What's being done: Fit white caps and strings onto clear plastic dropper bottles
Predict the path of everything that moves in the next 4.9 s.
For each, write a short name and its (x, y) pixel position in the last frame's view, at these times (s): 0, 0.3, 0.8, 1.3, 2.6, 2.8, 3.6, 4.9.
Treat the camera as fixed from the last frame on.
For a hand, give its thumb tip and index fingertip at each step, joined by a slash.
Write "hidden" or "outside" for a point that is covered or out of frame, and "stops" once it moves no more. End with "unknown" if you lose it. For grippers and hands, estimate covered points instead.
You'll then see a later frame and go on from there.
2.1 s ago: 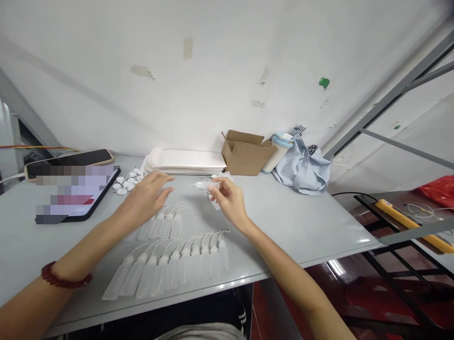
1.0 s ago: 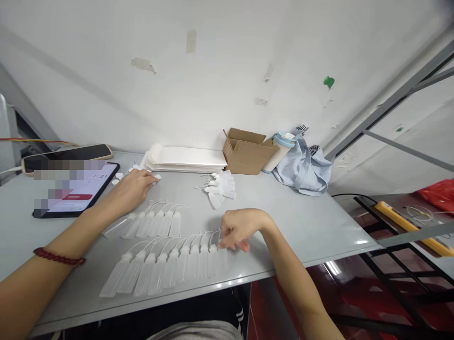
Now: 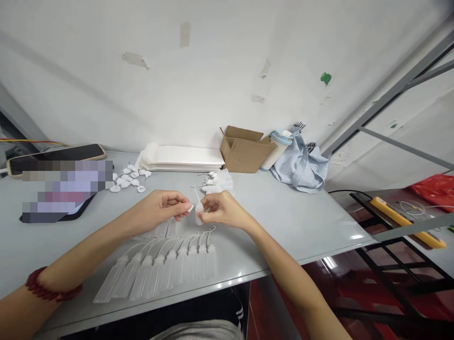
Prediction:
clear plastic dropper bottle: (200, 213) (198, 215) (195, 205) (197, 203) (196, 196) (197, 199) stops
left hand: (194, 205)/(191, 211) (195, 209)/(195, 212) (192, 205)/(192, 208) (193, 201)/(194, 206) (189, 192)/(183, 209) (191, 196)/(184, 211) (193, 205)/(190, 211) (189, 199)/(188, 214)
right hand: (199, 216)/(201, 216) (197, 222)/(202, 221) (196, 202)/(197, 212) (196, 194)/(199, 197) (194, 201)/(198, 194) (196, 200)/(198, 196) (201, 194)/(203, 197) (203, 189)/(209, 199)

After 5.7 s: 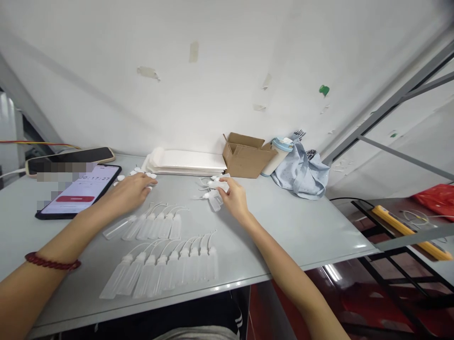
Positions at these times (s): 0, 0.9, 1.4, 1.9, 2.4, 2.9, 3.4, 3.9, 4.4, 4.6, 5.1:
clear plastic dropper bottle: (214, 263) (216, 261) (207, 221) (199, 231) (199, 223) (200, 206) (197, 202) (197, 203) (198, 207) (198, 204) (199, 199)
small white cap: hidden hidden (178, 191) (193, 214) (191, 211) (190, 202) hidden hidden hidden hidden hidden
right hand: (219, 188)/(218, 184) (213, 263)/(233, 261) (203, 223)/(213, 227) (194, 233)/(201, 235) (193, 216)/(199, 223) (195, 208)/(199, 208) (200, 202)/(200, 214) (200, 202)/(199, 213) (200, 200)/(204, 202) (202, 198)/(206, 199) (202, 202)/(203, 198)

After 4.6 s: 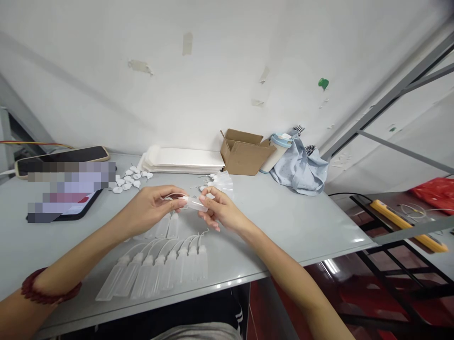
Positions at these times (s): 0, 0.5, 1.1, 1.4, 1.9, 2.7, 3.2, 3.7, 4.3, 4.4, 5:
clear plastic dropper bottle: (195, 203) (196, 198) (198, 197) (198, 201) (198, 201) (217, 187) (214, 192) hidden hidden hidden hidden
clear plastic dropper bottle: (202, 263) (202, 263) (202, 263) (202, 263) (202, 263) (202, 263) (202, 263) (207, 261) (197, 218) (195, 215) (191, 214)
small white cap: hidden hidden hidden hidden hidden hidden hidden (159, 185) (177, 200) (183, 203) (184, 204)
left hand: (189, 200)/(188, 201) (189, 198)/(185, 210) (191, 200)/(190, 209) (193, 205)/(187, 219) (187, 204)/(191, 205) (149, 183)/(155, 179) (149, 186)/(157, 184) (159, 187)/(163, 184) (181, 200)/(180, 200) (184, 204)/(184, 203) (186, 204)/(189, 202)
right hand: (199, 196)/(204, 198) (199, 201)/(200, 197) (203, 197)/(203, 194) (205, 193)/(206, 199) (201, 191)/(207, 200) (216, 187)/(211, 186) (204, 234)/(221, 240) (202, 266)/(224, 264) (192, 221)/(200, 226) (191, 222)/(195, 223) (194, 222)/(191, 225)

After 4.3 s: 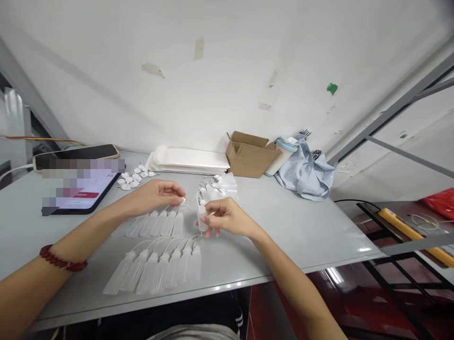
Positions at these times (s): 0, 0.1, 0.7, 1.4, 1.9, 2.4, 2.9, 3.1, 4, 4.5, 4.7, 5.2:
clear plastic dropper bottle: (202, 218) (200, 215) (197, 213) (199, 204) stops
left hand: (186, 200)/(185, 199) (190, 204)/(190, 202) (192, 203)/(194, 201) (193, 198)/(191, 197) (193, 198)/(190, 197) (194, 196)/(194, 197) (195, 201)/(197, 201) (196, 198)/(193, 208) (196, 204)/(198, 203) (195, 200)/(193, 208) (196, 204)/(197, 203) (194, 205)/(192, 214)
right hand: (198, 221)/(205, 226) (197, 222)/(200, 223) (199, 222)/(196, 224) (196, 210)/(201, 206) (196, 208)/(197, 209) (201, 203)/(200, 214) (205, 199)/(208, 215) (203, 200)/(206, 215) (205, 197)/(210, 215) (203, 201)/(202, 203) (207, 195)/(208, 209) (205, 198)/(203, 205)

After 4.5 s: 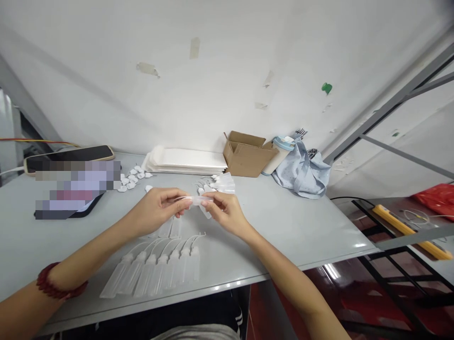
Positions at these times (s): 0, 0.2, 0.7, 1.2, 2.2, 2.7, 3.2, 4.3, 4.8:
clear plastic dropper bottle: (199, 200) (200, 201) (198, 203) (200, 203) (219, 190) (216, 194) hidden hidden hidden
clear plastic dropper bottle: (194, 263) (194, 263) (194, 263) (194, 263) (194, 263) (195, 258) (202, 252) (198, 214) (196, 206)
small white cap: hidden hidden hidden hidden hidden (150, 193) (157, 190) (190, 205) (188, 199)
left hand: (193, 201)/(191, 208) (194, 204)/(195, 203) (192, 206)/(190, 214) (195, 204)/(192, 215) (151, 189)/(157, 188) (147, 190)/(149, 196) (160, 192)/(155, 196) (196, 198)/(197, 206) (194, 195)/(195, 199)
right hand: (201, 201)/(199, 203) (205, 195)/(206, 209) (203, 198)/(201, 205) (203, 197)/(201, 205) (221, 188)/(216, 182) (193, 259)/(217, 258) (199, 262)/(220, 259) (197, 218)/(197, 226) (192, 216)/(199, 208)

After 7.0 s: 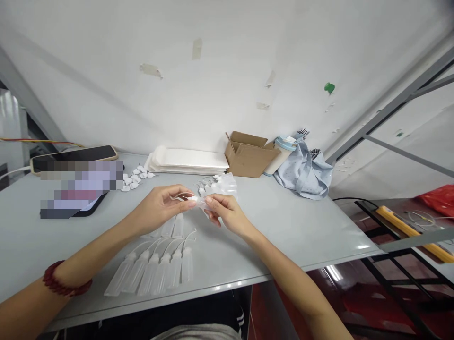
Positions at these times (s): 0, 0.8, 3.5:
clear plastic dropper bottle: (199, 202) (200, 203) (219, 192)
right hand: (205, 198)/(205, 212) (202, 203)/(199, 209) (216, 194)/(216, 187)

